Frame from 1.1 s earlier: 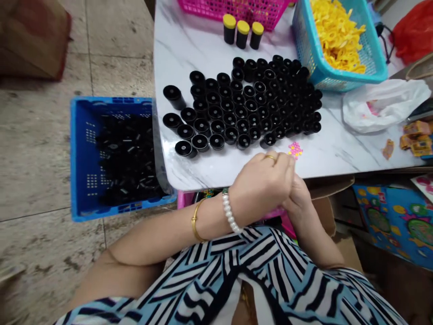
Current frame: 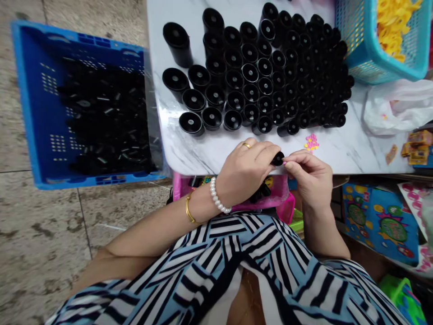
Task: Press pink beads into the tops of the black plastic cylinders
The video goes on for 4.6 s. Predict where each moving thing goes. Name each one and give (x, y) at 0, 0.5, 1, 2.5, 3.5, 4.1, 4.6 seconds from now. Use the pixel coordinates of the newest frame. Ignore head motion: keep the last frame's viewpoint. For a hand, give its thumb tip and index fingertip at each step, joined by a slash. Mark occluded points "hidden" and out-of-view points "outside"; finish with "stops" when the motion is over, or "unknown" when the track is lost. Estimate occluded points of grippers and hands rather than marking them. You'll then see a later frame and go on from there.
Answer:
left hand: (275, 163)/(278, 152) (277, 162)/(278, 152) (276, 162)/(278, 152) (277, 163)/(278, 154) (277, 164)/(276, 156) (276, 165)/(275, 155) (307, 167)/(298, 170)
right hand: (285, 162)/(285, 161) (280, 158)/(283, 160) (279, 158)/(282, 156) (279, 164)/(283, 160) (277, 157)/(286, 158) (293, 156)/(296, 156) unknown

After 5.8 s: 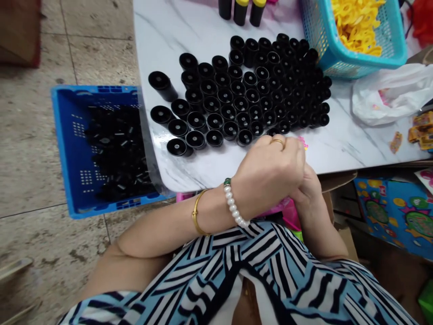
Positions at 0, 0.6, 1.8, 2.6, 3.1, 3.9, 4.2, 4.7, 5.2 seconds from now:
black plastic cylinder: hidden (265, 167) (260, 171) (260, 169) (260, 168) (258, 168) (256, 172) (258, 164) (262, 167)
left hand: (295, 157)/(293, 151) (263, 173)/(268, 155) (260, 176)/(262, 162) (260, 195)/(266, 193) (255, 173)/(261, 160) (255, 171)/(257, 165) (252, 168)/(257, 164) (253, 167)/(256, 164) (258, 171)/(257, 169)
right hand: (288, 151)/(276, 153) (291, 167)/(277, 164) (269, 184)/(266, 170) (279, 178)/(281, 175) (265, 172)/(266, 170) (262, 168)/(267, 169) (258, 163)/(268, 169) (257, 163)/(263, 160) (267, 162)/(264, 162)

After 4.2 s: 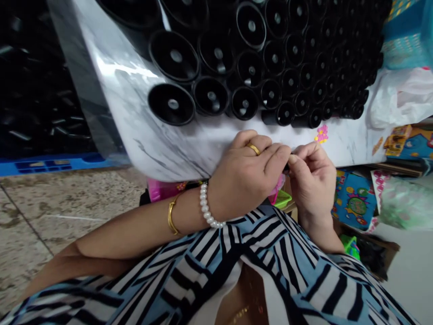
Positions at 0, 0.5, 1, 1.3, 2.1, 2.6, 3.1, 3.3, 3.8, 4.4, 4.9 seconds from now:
black plastic cylinder: (288, 166) (287, 155) (289, 158) (285, 158) hidden hidden hidden hidden hidden hidden hidden
black plastic cylinder: (308, 120) (308, 120) (308, 120) (308, 120) (308, 120) (302, 135) (297, 150) (290, 149) (293, 152) (294, 152) hidden
left hand: (284, 161)/(287, 154) (282, 158)/(282, 153) (283, 162)/(280, 159) (283, 162)/(284, 156) (308, 174)/(301, 150) (328, 125)/(321, 119) (298, 158)/(307, 143) (292, 157)/(292, 141) (294, 156)/(288, 143) (291, 160)/(285, 150) (238, 193)/(203, 172)
right hand: (288, 153)/(297, 162) (284, 152)/(292, 150) (311, 158)/(292, 152) (291, 151)/(292, 153) (311, 159)/(316, 147) (304, 160)/(303, 155) (309, 160)/(308, 159) (302, 158)/(302, 157) (300, 149)/(303, 151) (310, 150)/(303, 147) unknown

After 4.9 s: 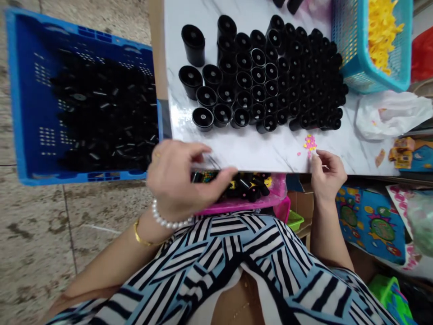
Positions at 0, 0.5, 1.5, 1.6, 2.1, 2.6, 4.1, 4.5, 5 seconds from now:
black plastic cylinder: (203, 118) (230, 154) (274, 153) (275, 153) (274, 155) (273, 151) hidden hidden hidden
black plastic cylinder: (222, 115) (222, 115) (222, 115) (222, 115) (222, 115) (222, 115) (227, 117) (236, 157) (257, 160)
left hand: (236, 175)/(214, 154) (240, 154)/(233, 143) (273, 156)/(268, 148) (273, 156)/(268, 148) (274, 155)/(268, 150) (270, 157)/(266, 150) (231, 129)/(219, 110) (236, 156)/(237, 146) (256, 164)/(258, 151)

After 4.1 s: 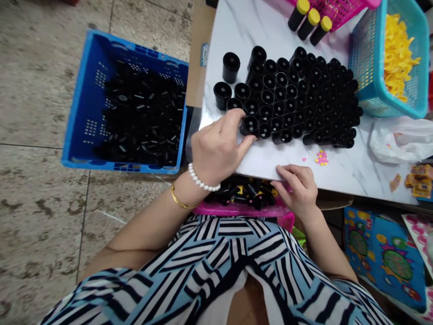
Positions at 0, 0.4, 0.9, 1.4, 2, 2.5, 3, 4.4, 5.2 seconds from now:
black plastic cylinder: (249, 125) (253, 162) (271, 167) (271, 167) (270, 165) (263, 195) hidden hidden hidden
black plastic cylinder: (264, 131) (264, 131) (264, 131) (264, 131) (264, 131) (264, 131) (264, 131) (281, 168) (283, 166)
left hand: (251, 136)/(243, 119) (252, 161)/(255, 151) (269, 170)/(272, 159) (270, 169)/(272, 158) (270, 169)/(271, 161) (261, 195)/(266, 191) (269, 153)/(261, 130) (284, 171)/(280, 162) (280, 173)/(279, 163)
right hand: (275, 182)/(278, 167) (285, 180)/(283, 176) (278, 168)/(282, 168) (273, 166)/(277, 167) (272, 161)/(278, 158) (261, 202)/(270, 191) (299, 171)/(304, 159) (283, 162)/(291, 164) (286, 160)/(291, 165)

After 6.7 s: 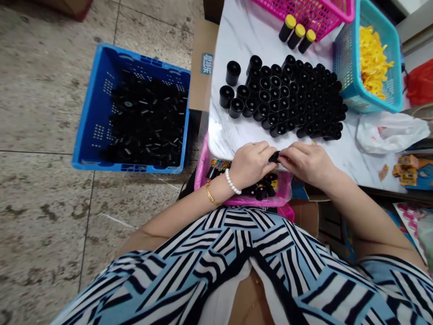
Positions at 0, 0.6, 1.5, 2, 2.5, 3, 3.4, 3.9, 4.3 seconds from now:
black plastic cylinder: (274, 157) (276, 157) (279, 161) (282, 155) (285, 149) (280, 160) (276, 154) stops
right hand: (281, 158)/(281, 158) (282, 156)/(281, 158) (293, 154)/(290, 153) (298, 150)/(286, 153) (293, 152)/(289, 152) (297, 156)/(298, 154) (289, 150)/(289, 149) (305, 153)/(304, 149) (295, 155)/(297, 144)

